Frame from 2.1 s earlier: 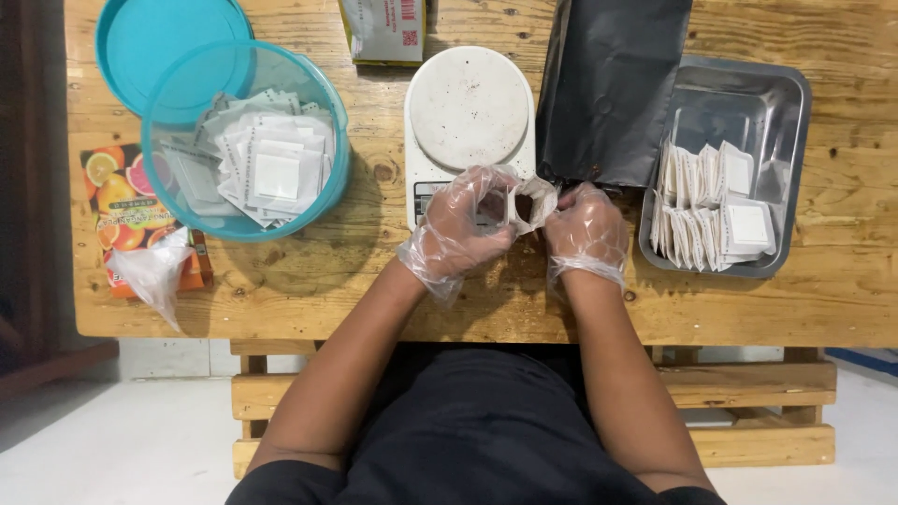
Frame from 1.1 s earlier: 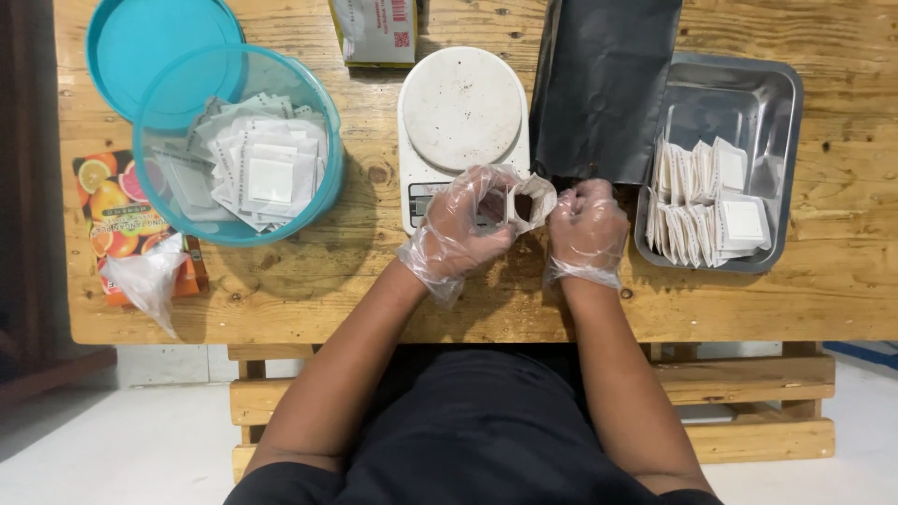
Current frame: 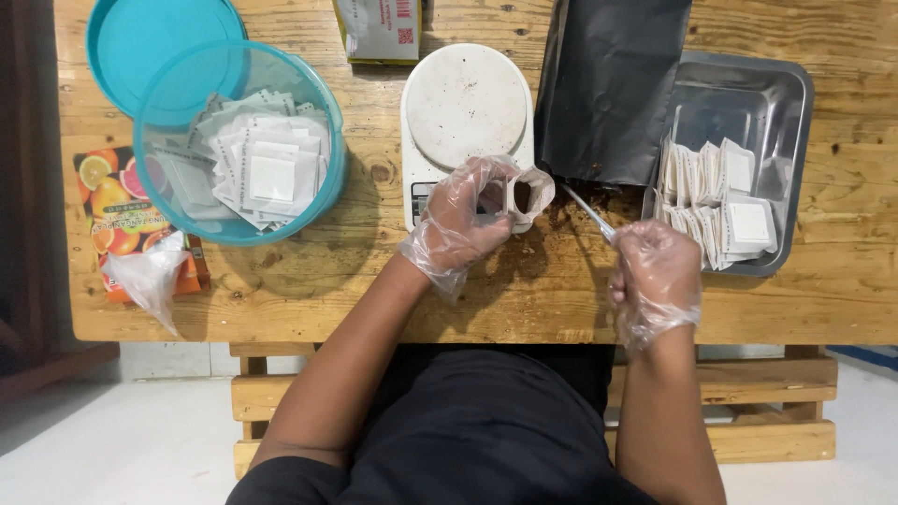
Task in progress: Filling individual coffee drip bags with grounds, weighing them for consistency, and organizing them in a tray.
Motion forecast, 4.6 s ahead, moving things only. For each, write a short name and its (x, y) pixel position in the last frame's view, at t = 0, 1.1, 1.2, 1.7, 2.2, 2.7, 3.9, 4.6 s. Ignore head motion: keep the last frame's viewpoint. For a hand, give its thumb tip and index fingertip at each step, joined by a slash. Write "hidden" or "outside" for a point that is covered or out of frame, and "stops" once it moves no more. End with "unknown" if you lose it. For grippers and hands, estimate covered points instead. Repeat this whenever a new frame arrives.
filled white drip coffee bag: (529, 195) (505, 170) (500, 167) (498, 166) (521, 179) (524, 200) (463, 118) (460, 97)
long metal spoon: (591, 213) (555, 194) (543, 188) (604, 204) (602, 204) hidden hidden hidden
left hand: (507, 203)/(514, 175) (499, 188)/(488, 157) (503, 184)/(486, 153) (480, 183)/(482, 149) (501, 200)/(504, 162) (499, 196)/(529, 163) (454, 118)/(451, 127) (435, 106)/(424, 94)
right hand: (620, 243)/(614, 238) (625, 230)/(609, 241) (617, 231)/(596, 243) (721, 259)/(685, 256) (621, 221)/(617, 222) (547, 224)/(548, 170) (495, 124)/(497, 120) (510, 93)/(510, 90)

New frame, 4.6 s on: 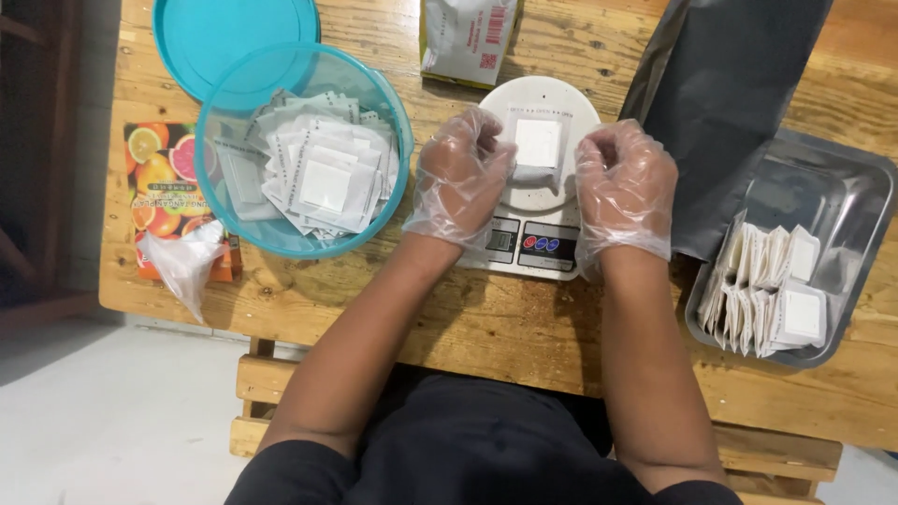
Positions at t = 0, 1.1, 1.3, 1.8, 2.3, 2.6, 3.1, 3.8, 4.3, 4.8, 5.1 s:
filled white drip coffee bag: (537, 146) (537, 146) (537, 146) (544, 138) (567, 145) (646, 160) (849, 248) outside (857, 262) (841, 258) (820, 258)
left hand: (508, 147)/(499, 133) (500, 158)/(494, 144) (507, 149)/(495, 126) (519, 139)/(517, 110) (538, 134)/(542, 131) (619, 148)/(622, 142) (822, 230)/(837, 227) outside (852, 279)/(819, 277) (801, 198)/(808, 196) (795, 232)/(804, 211)
right hand: (587, 146)/(587, 142) (576, 162)/(582, 160) (569, 152)/(576, 148) (555, 156)/(581, 119) (586, 155)/(596, 148) (663, 172)/(671, 168) (835, 256)/(847, 258) outside (859, 250)/(851, 242) (840, 280)/(859, 263) (832, 287)/(827, 262)

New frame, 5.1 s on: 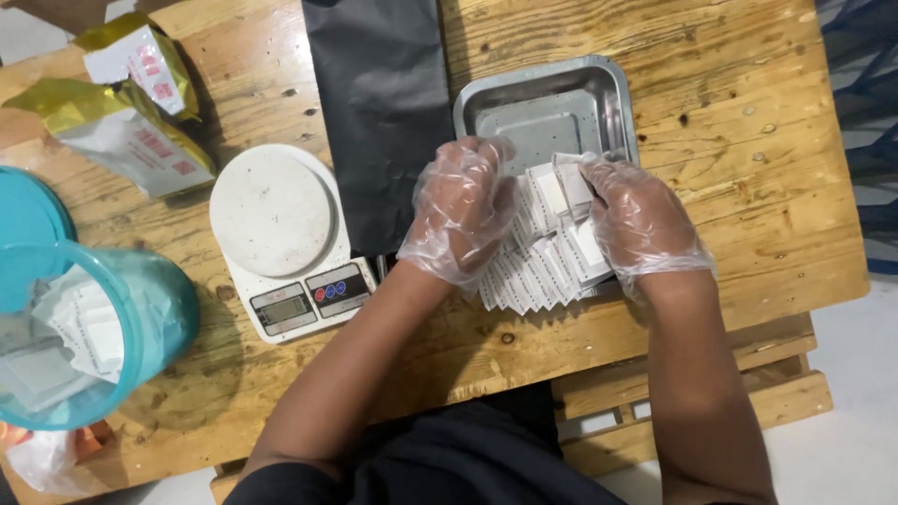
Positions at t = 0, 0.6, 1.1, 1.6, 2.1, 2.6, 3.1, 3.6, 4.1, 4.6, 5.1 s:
filled white drip coffee bag: (572, 182) (565, 191) (571, 188) (571, 191) (574, 194) (572, 192) (566, 188) (562, 191) (562, 193) (567, 188) (599, 180)
left hand: (506, 183)/(507, 159) (532, 147)/(536, 144) (553, 200)/(551, 194) (554, 203)/(555, 197) (559, 207)/(556, 200) (561, 217)/(558, 191) (548, 206)/(553, 171) (535, 209)/(541, 176) (536, 197)/(532, 190) (532, 194)/(532, 188) (555, 192)/(555, 194)
right hand: (597, 205)/(589, 180) (590, 215)/(585, 197) (586, 239)/(588, 219) (584, 249)/(598, 223) (592, 248)/(593, 223) (604, 254)/(603, 243) (630, 255)/(621, 240) (552, 216)/(577, 179) (537, 223)/(559, 201) (567, 205)/(566, 202) (626, 190)/(617, 191)

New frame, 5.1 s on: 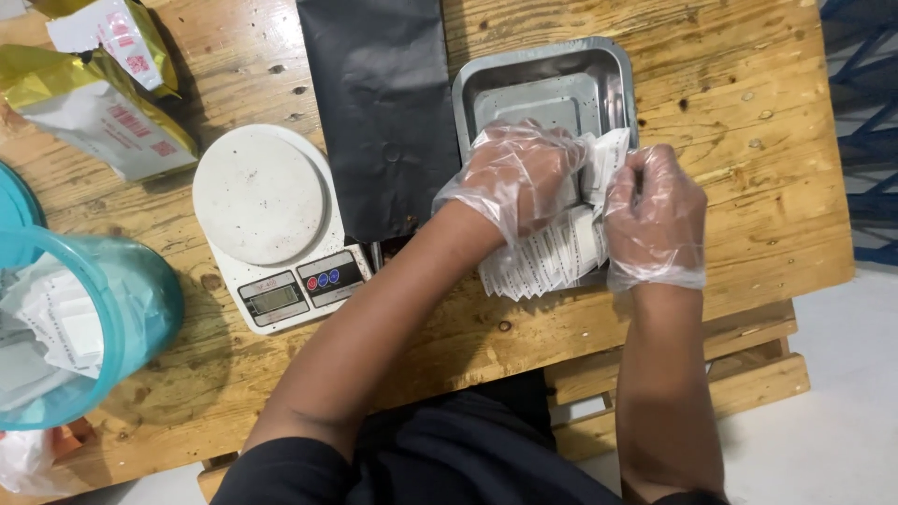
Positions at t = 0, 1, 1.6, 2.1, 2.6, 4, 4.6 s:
filled white drip coffee bag: (606, 163) (631, 168) (623, 218) (608, 234) (604, 243) hidden hidden
left hand: (559, 175)/(558, 178) (602, 198)/(595, 140) (572, 223)/(590, 197) (577, 233)/(599, 214) (576, 230)/(572, 224) (511, 180)/(515, 172) (536, 187)/(534, 173)
right hand: (633, 173)/(624, 173) (673, 173)/(659, 184) (660, 214)/(641, 220) (593, 249)/(606, 221) (602, 265)/(618, 232) (583, 175)/(589, 182) (570, 181)/(572, 186)

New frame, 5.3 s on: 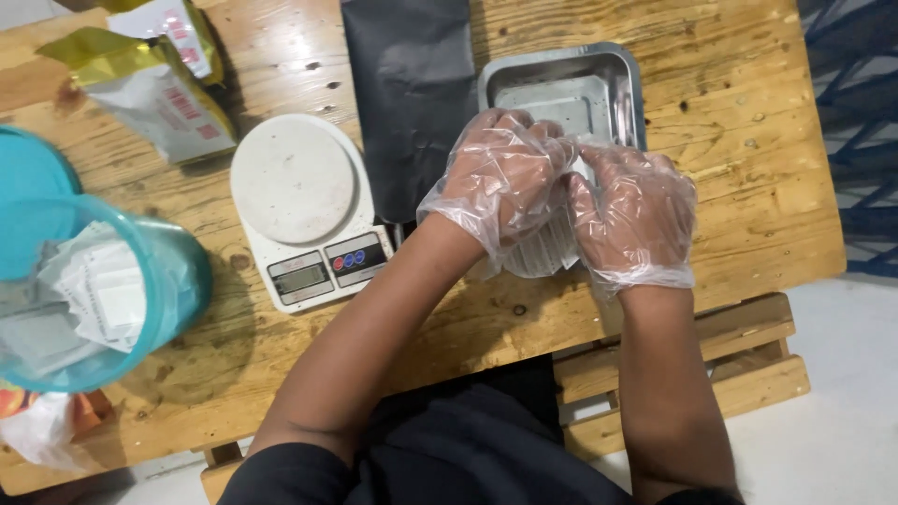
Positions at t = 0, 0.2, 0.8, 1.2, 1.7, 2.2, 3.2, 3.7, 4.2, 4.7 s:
empty white drip filter bag: (116, 303) (116, 303) (116, 303) (116, 303) (116, 303) (107, 294) (87, 276) (98, 273) (107, 267) (34, 269)
left hand: (567, 182)/(561, 161) (513, 196)/(507, 176) (342, 240)/(335, 234) (266, 251)/(265, 245) (148, 262)/(158, 265) (42, 299)/(54, 298) (63, 311)/(79, 307) (82, 321)/(94, 311) (104, 306)/(119, 302) (7, 299)/outside
right hand: (575, 179)/(582, 152) (517, 190)/(525, 161) (337, 255)/(339, 226) (273, 259)/(275, 228) (158, 270)/(150, 243) (89, 301)/(68, 285) (110, 288)/(109, 277) (96, 289)/(105, 276) (103, 289)/(97, 269) (50, 282)/(51, 281)

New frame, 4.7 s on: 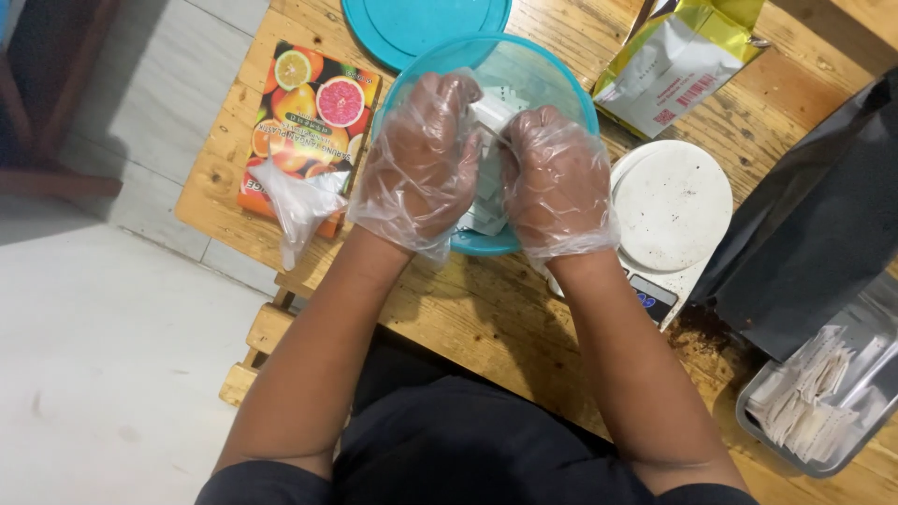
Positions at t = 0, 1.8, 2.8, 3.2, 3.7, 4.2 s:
empty white drip filter bag: (492, 114) (516, 126) (508, 132) (503, 136) (499, 146) (501, 150)
left hand: (470, 126)/(475, 90) (474, 143)/(485, 83) (497, 160)/(497, 100) (475, 162)/(482, 106) (463, 136)/(472, 116) (461, 141)/(473, 120)
right hand: (506, 143)/(511, 143) (521, 146)/(530, 106) (497, 154)/(518, 113) (497, 150)/(520, 113) (504, 147)/(519, 122) (499, 146)/(519, 122)

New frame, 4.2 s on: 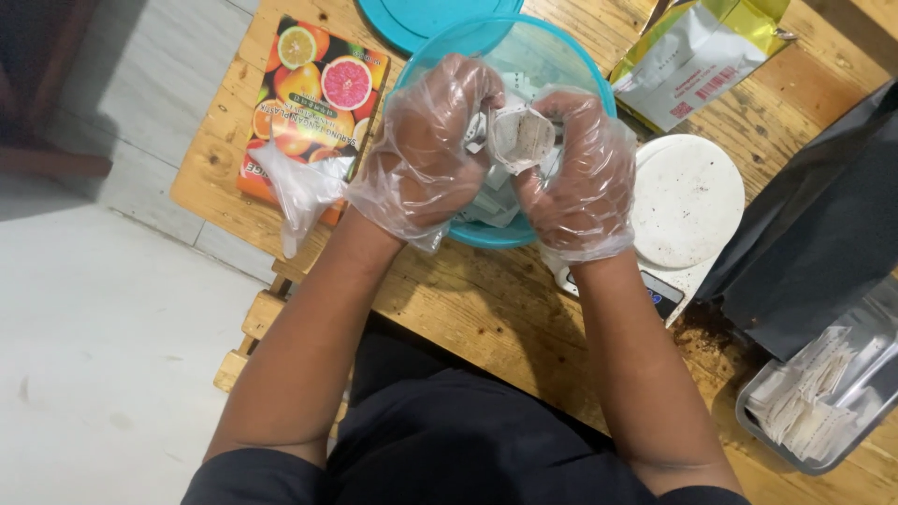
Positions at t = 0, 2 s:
empty white drip filter bag: (519, 137) (675, 220)
left hand: (478, 126)/(494, 105) (618, 188)/(671, 180)
right hand: (518, 134)/(541, 108) (655, 238)/(704, 189)

